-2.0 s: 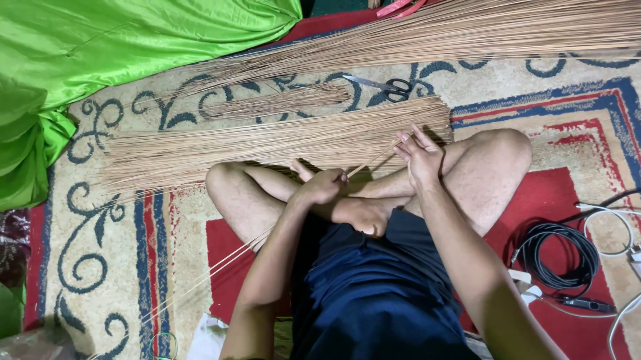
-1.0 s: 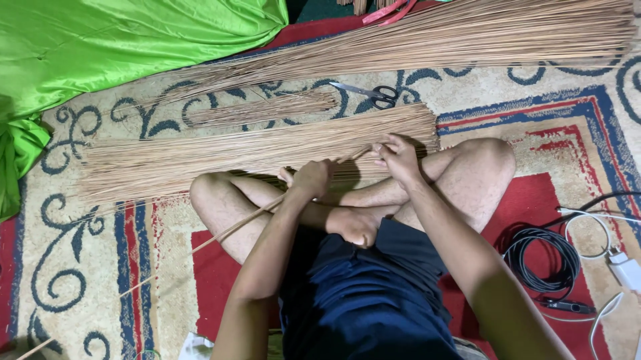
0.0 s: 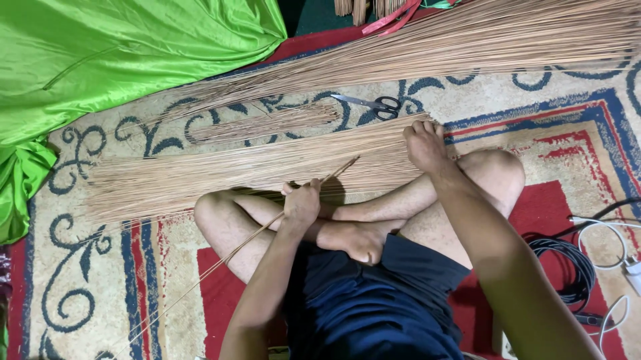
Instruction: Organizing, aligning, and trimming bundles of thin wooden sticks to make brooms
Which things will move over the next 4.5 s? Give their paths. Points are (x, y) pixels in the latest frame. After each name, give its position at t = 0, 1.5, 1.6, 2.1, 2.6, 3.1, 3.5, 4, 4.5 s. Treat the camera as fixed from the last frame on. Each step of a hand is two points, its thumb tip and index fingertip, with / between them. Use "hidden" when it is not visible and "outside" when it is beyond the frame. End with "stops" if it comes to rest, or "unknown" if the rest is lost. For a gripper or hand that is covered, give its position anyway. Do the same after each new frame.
small bunch of thin wooden sticks: (242, 244) (269, 246) (271, 244) (277, 268) (282, 266) (283, 268) (283, 269) (268, 265) (260, 263)
left hand: (311, 196)/(314, 189) (343, 190)/(348, 191) (348, 189)/(352, 193) (361, 188)/(362, 195) (358, 190)/(362, 199) (361, 191)/(366, 200) (361, 189)/(364, 196) stops
right hand: (407, 145)/(409, 138) (395, 159)/(401, 149) (397, 158)/(402, 149) (397, 156)/(403, 149) (393, 157)/(401, 148) (395, 157)/(402, 151) (395, 157)/(402, 151) (394, 158)/(401, 148) (393, 162)/(401, 146)

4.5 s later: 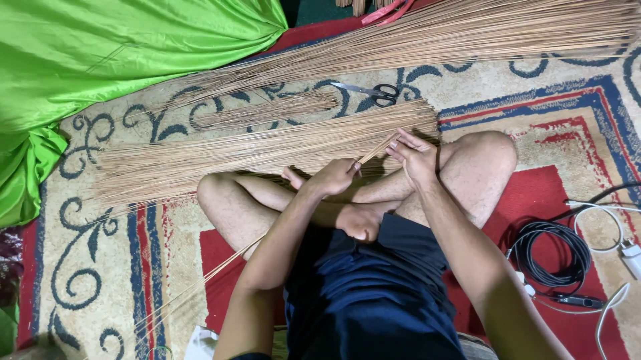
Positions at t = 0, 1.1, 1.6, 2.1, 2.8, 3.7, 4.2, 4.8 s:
small bunch of thin wooden sticks: (260, 238) (241, 212) (242, 209) (252, 174) (256, 227) (278, 237) (288, 238) (255, 218)
left hand: (361, 165)/(357, 177) (315, 168)/(313, 167) (309, 166)/(312, 164) (344, 131)/(340, 132) (334, 180)/(333, 170) (356, 164)/(359, 178) (359, 164)/(362, 176) (352, 172)/(346, 179)
right hand: (389, 142)/(398, 128) (401, 137)/(399, 133) (400, 137)/(402, 140) (395, 139)/(390, 135) (397, 133)/(400, 120) (390, 139)/(396, 128) (388, 139)/(395, 126) (421, 121)/(410, 117)

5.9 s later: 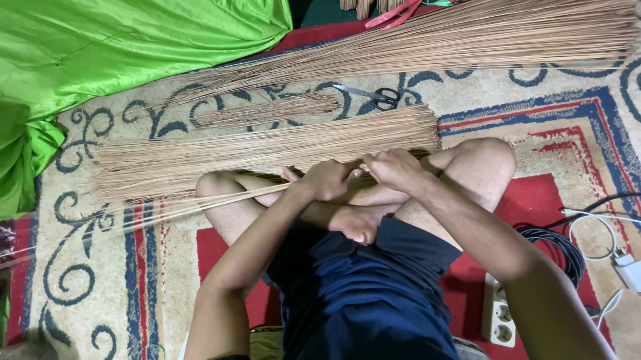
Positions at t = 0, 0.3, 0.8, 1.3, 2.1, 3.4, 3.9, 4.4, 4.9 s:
small bunch of thin wooden sticks: (230, 198) (224, 176) (226, 186) (234, 192) (197, 206) (206, 212) (224, 186) (244, 224) (249, 237)
left hand: (361, 173)/(350, 178) (343, 175)/(343, 176) (344, 178)/(346, 173) (329, 179)/(331, 177) (303, 188)/(295, 187) (305, 176)/(303, 171) (344, 147)/(339, 143) (329, 177)/(326, 171) (336, 176)/(335, 174)
right hand: (372, 171)/(374, 167) (364, 174)/(375, 169) (370, 171)/(373, 163) (440, 99)/(401, 109) (399, 135)/(399, 134) (394, 147)/(394, 140) (378, 149)/(376, 145) (402, 140)/(402, 130) (380, 140)/(389, 127)

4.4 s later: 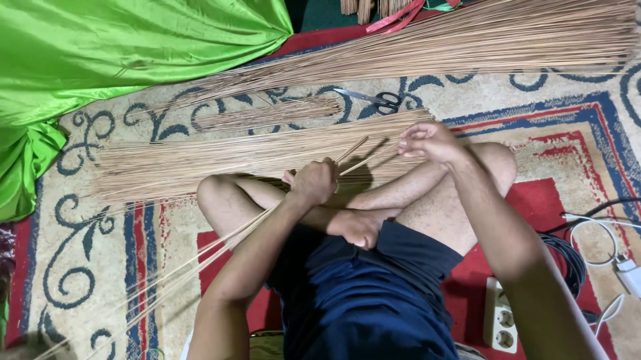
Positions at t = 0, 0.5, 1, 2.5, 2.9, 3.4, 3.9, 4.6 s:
small bunch of thin wooden sticks: (245, 227) (250, 241) (269, 241) (231, 195) (226, 183) (226, 183) (231, 192) (231, 197)
left hand: (330, 180)/(327, 174) (337, 179)/(336, 178) (351, 168)/(353, 181) (347, 191)/(337, 194) (339, 193)/(340, 186) (346, 178)/(347, 173) (342, 188)/(341, 187) (338, 194)/(340, 186)
right hand: (403, 144)/(403, 134) (381, 144)/(390, 131) (375, 148)/(385, 134) (410, 121)/(385, 127) (368, 186)/(372, 184) (363, 178)/(376, 177) (364, 183)/(376, 181) (412, 121)/(373, 131)

